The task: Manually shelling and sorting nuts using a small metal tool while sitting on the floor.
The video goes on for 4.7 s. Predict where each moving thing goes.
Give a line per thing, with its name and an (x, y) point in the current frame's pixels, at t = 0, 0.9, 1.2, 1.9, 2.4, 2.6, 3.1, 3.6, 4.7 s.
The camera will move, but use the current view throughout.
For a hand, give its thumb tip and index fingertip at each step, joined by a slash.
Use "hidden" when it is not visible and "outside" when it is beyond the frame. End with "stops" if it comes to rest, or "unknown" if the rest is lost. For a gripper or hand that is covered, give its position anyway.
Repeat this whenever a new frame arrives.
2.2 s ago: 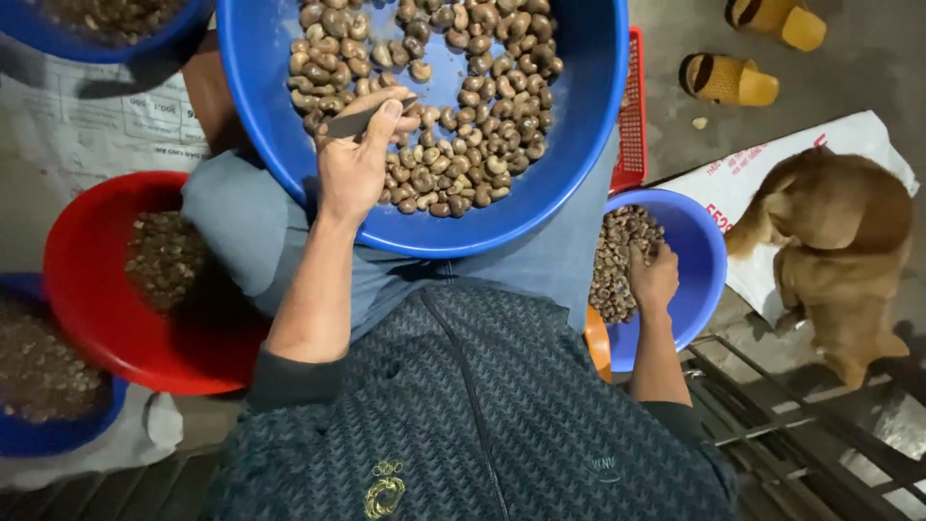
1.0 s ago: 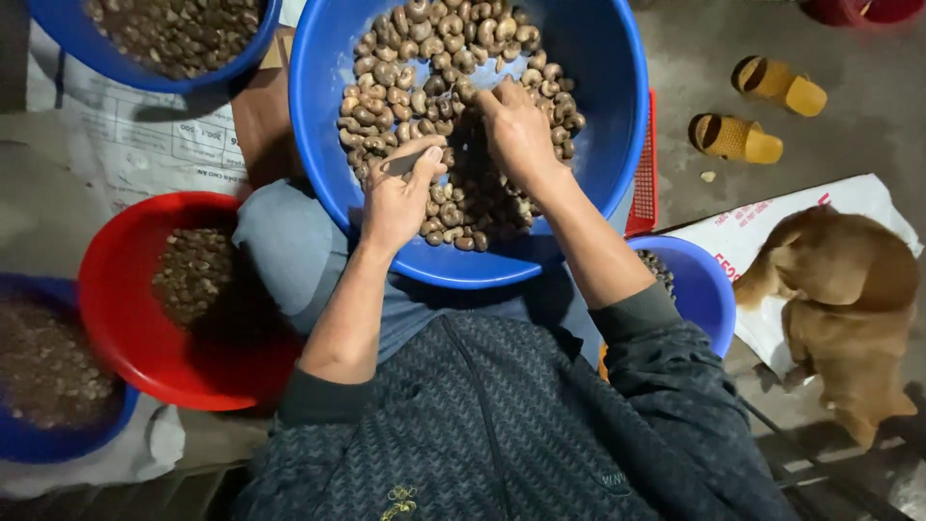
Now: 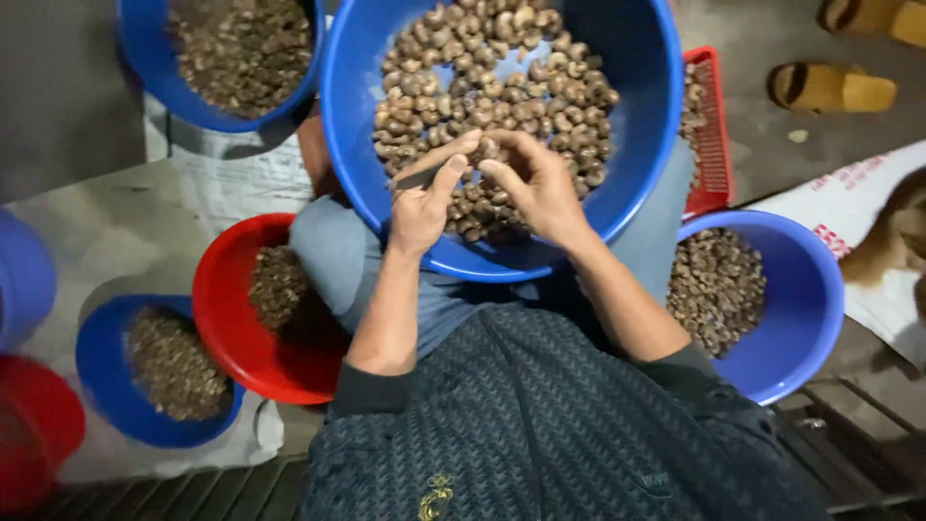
small flat metal blade: (425, 177) (426, 179) (426, 176) (427, 174) (421, 168) (422, 162) (414, 161) (418, 172) (422, 173)
brown cashew nut: (488, 149) (488, 160) (487, 157) (566, 152) hidden hidden hidden hidden hidden
left hand: (456, 157)/(475, 142) (466, 165)/(480, 153) (463, 163)/(479, 148) (466, 165)/(478, 149) (452, 153)/(459, 135) (451, 151)/(458, 136) (440, 146)/(450, 135) (441, 151)/(455, 134) (456, 157)/(473, 146)
right hand: (484, 169)/(486, 137) (476, 179)/(490, 149) (483, 168)/(487, 150) (566, 172)/(567, 144) (721, 246)/(737, 228) (709, 190)/(726, 166) (489, 120)/(485, 104) (473, 152)/(476, 125) (478, 172)/(494, 140)

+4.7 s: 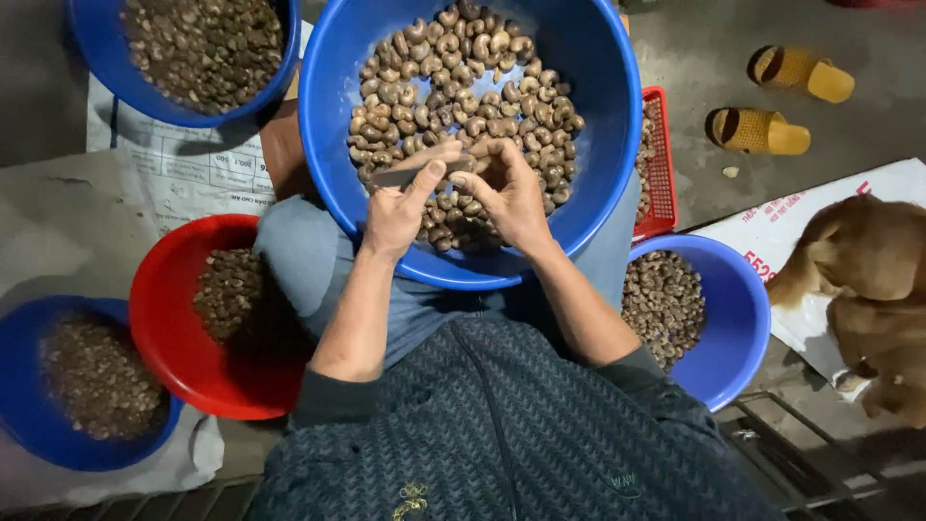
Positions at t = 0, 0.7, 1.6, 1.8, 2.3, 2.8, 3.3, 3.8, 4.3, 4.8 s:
left hand: (439, 163)/(455, 153) (442, 165)/(457, 153) (428, 152)/(439, 144) (425, 153)/(438, 146) (427, 160)/(433, 142) (428, 162)/(436, 155) (422, 157)/(425, 143) (419, 153)/(431, 135) (435, 159)/(448, 143) (435, 159)/(449, 141)
right hand: (457, 179)/(474, 151) (460, 178)/(478, 156) (678, 219)/(686, 219) (658, 280)/(668, 287) (595, 144)/(607, 114) (476, 142)/(476, 123) (457, 146)/(460, 144) (459, 156)/(444, 143) (463, 163)/(464, 147) (462, 169)/(468, 155)

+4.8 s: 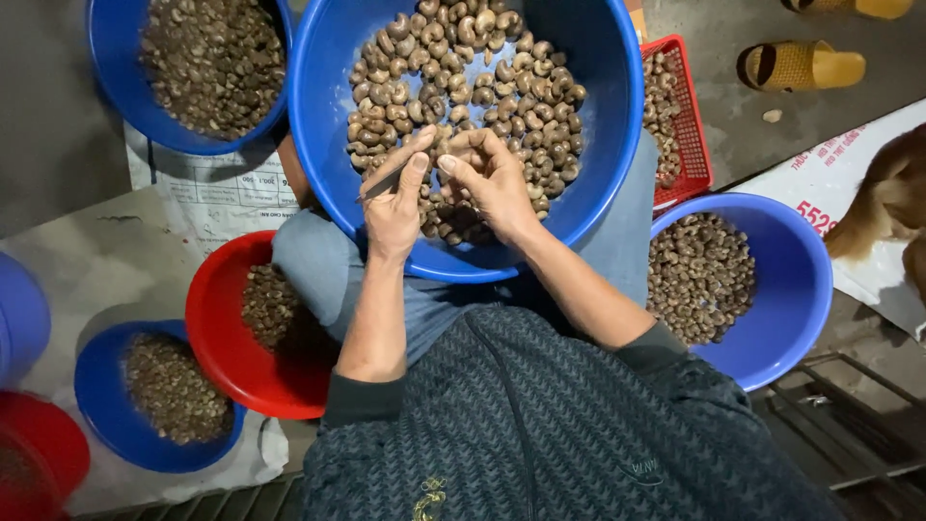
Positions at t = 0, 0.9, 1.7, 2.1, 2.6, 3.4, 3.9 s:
brown cashew nut: (443, 148) (443, 154) (455, 148) (451, 153) (454, 153) (450, 161) (506, 144)
left hand: (417, 157)/(429, 136) (421, 158)/(433, 139) (440, 164)/(450, 144) (430, 162)/(442, 142) (429, 161)/(441, 142) (436, 165)/(446, 149) (434, 162)/(438, 145)
right hand: (451, 161)/(457, 145) (452, 164)/(451, 145) (460, 157)/(452, 150) (458, 163)/(455, 152) (464, 158)/(464, 150) (455, 169)/(453, 145) (510, 161)/(505, 138)

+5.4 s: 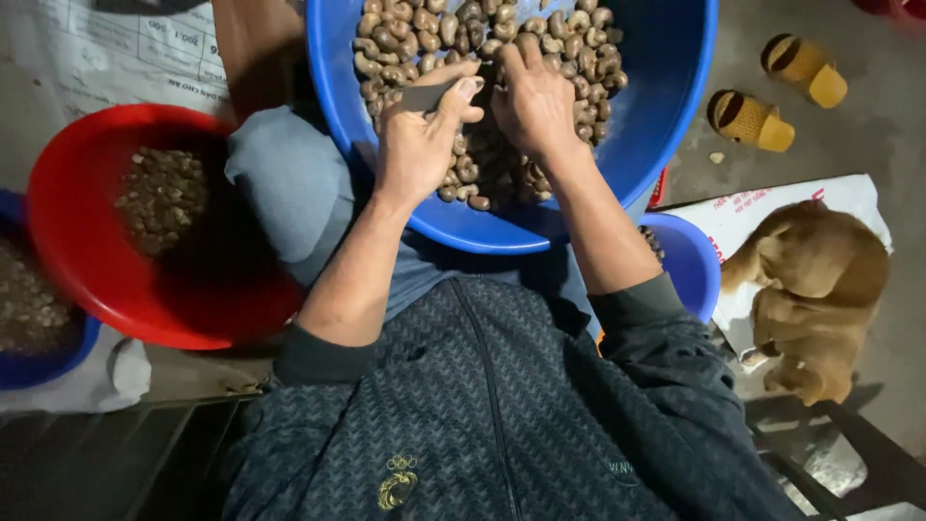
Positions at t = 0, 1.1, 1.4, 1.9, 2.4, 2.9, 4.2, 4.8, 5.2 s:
small flat metal blade: (430, 97) (458, 117) (459, 119) (455, 113) (462, 114) (463, 112) (441, 110) (443, 108) (466, 119)
brown cashew nut: hidden (527, 112) (524, 115) (525, 117) (531, 116) (545, 117) hidden hidden hidden
left hand: (467, 92)/(470, 66) (507, 117)/(518, 99) (507, 120)/(519, 110) (507, 106)/(524, 96) (508, 111)/(527, 102) (505, 110)/(520, 101) (484, 106)/(489, 90) (483, 106)/(490, 90) (514, 107)/(528, 96)
right hand: (506, 88)/(506, 57) (512, 133)/(537, 88) (509, 135)/(535, 94) (506, 133)/(531, 100) (507, 127)/(539, 101) (521, 126)/(552, 107) (598, 92)/(605, 59) (549, 87)/(558, 75) (527, 116)/(518, 92)

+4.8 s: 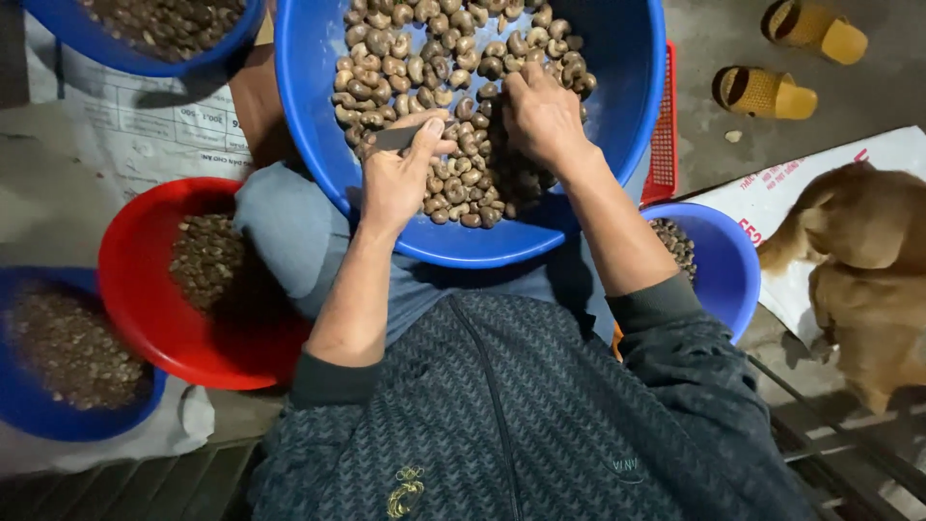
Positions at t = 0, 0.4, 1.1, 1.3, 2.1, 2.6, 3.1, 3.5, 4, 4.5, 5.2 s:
small flat metal blade: (401, 137) (412, 144) (412, 148) (412, 152) (411, 153) (408, 149) (414, 151) (416, 148) (418, 159) (404, 147) (409, 142)
brown cashew nut: hidden (473, 119) (479, 131) (482, 132) (483, 119) (483, 127) (471, 131) (474, 128) (485, 130) (693, 159) hidden
left hand: (435, 130)/(443, 114) (453, 126)/(467, 113) (458, 136)/(471, 123) (463, 139)/(474, 126) (461, 144)/(470, 125) (456, 138)/(463, 116) (462, 133)/(471, 116) (463, 140)/(468, 118) (470, 154)/(479, 133) (450, 131)/(459, 117) (442, 133)/(445, 115)
right hand: (510, 100)/(515, 87) (479, 131)/(469, 111) (472, 147)/(476, 104) (477, 147)/(479, 107) (487, 138)/(480, 95) (479, 144)/(479, 102) (467, 143)/(469, 117) (475, 146)/(464, 125) (488, 144)/(473, 121) (702, 167)/(696, 151) (669, 123)/(673, 103)

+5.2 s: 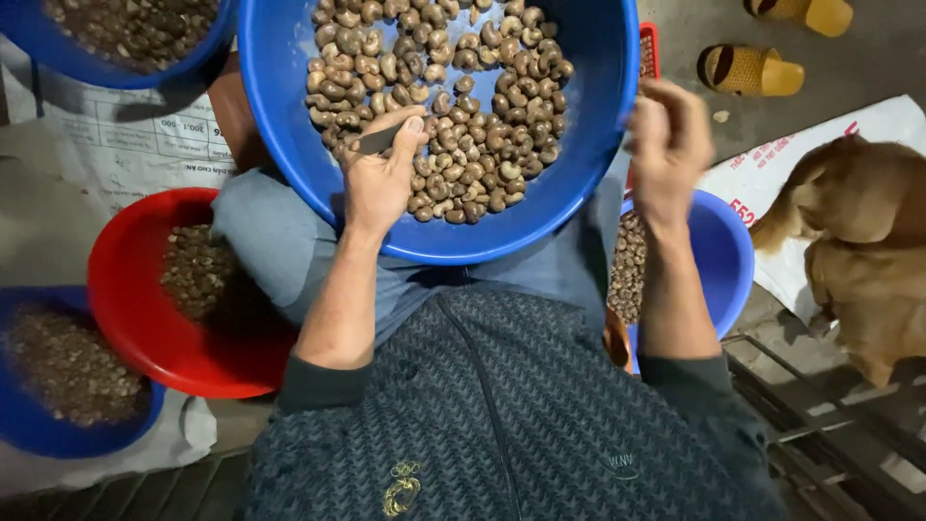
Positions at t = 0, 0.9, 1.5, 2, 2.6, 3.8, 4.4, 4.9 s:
small flat metal blade: (383, 139) (382, 143) (367, 150) (365, 152) (375, 157) (378, 154) (371, 147) (370, 128)
brown cashew nut: hidden hidden (437, 116) (437, 124) (449, 120) (437, 125) (537, 109) hidden
left hand: (416, 128)/(418, 110) (412, 130)/(413, 112) (418, 141)/(423, 122) (418, 132)/(427, 118) (424, 135)/(435, 123) (426, 134)/(436, 122) (417, 131)/(422, 111) (410, 115)/(411, 98)
right hand: (644, 105)/(647, 84) (479, 78)/(479, 60) (448, 136)/(445, 95) (441, 141)/(451, 102) (447, 135)/(467, 106) (443, 135)/(445, 131) (559, 118)/(559, 105) (690, 231)/(680, 237)

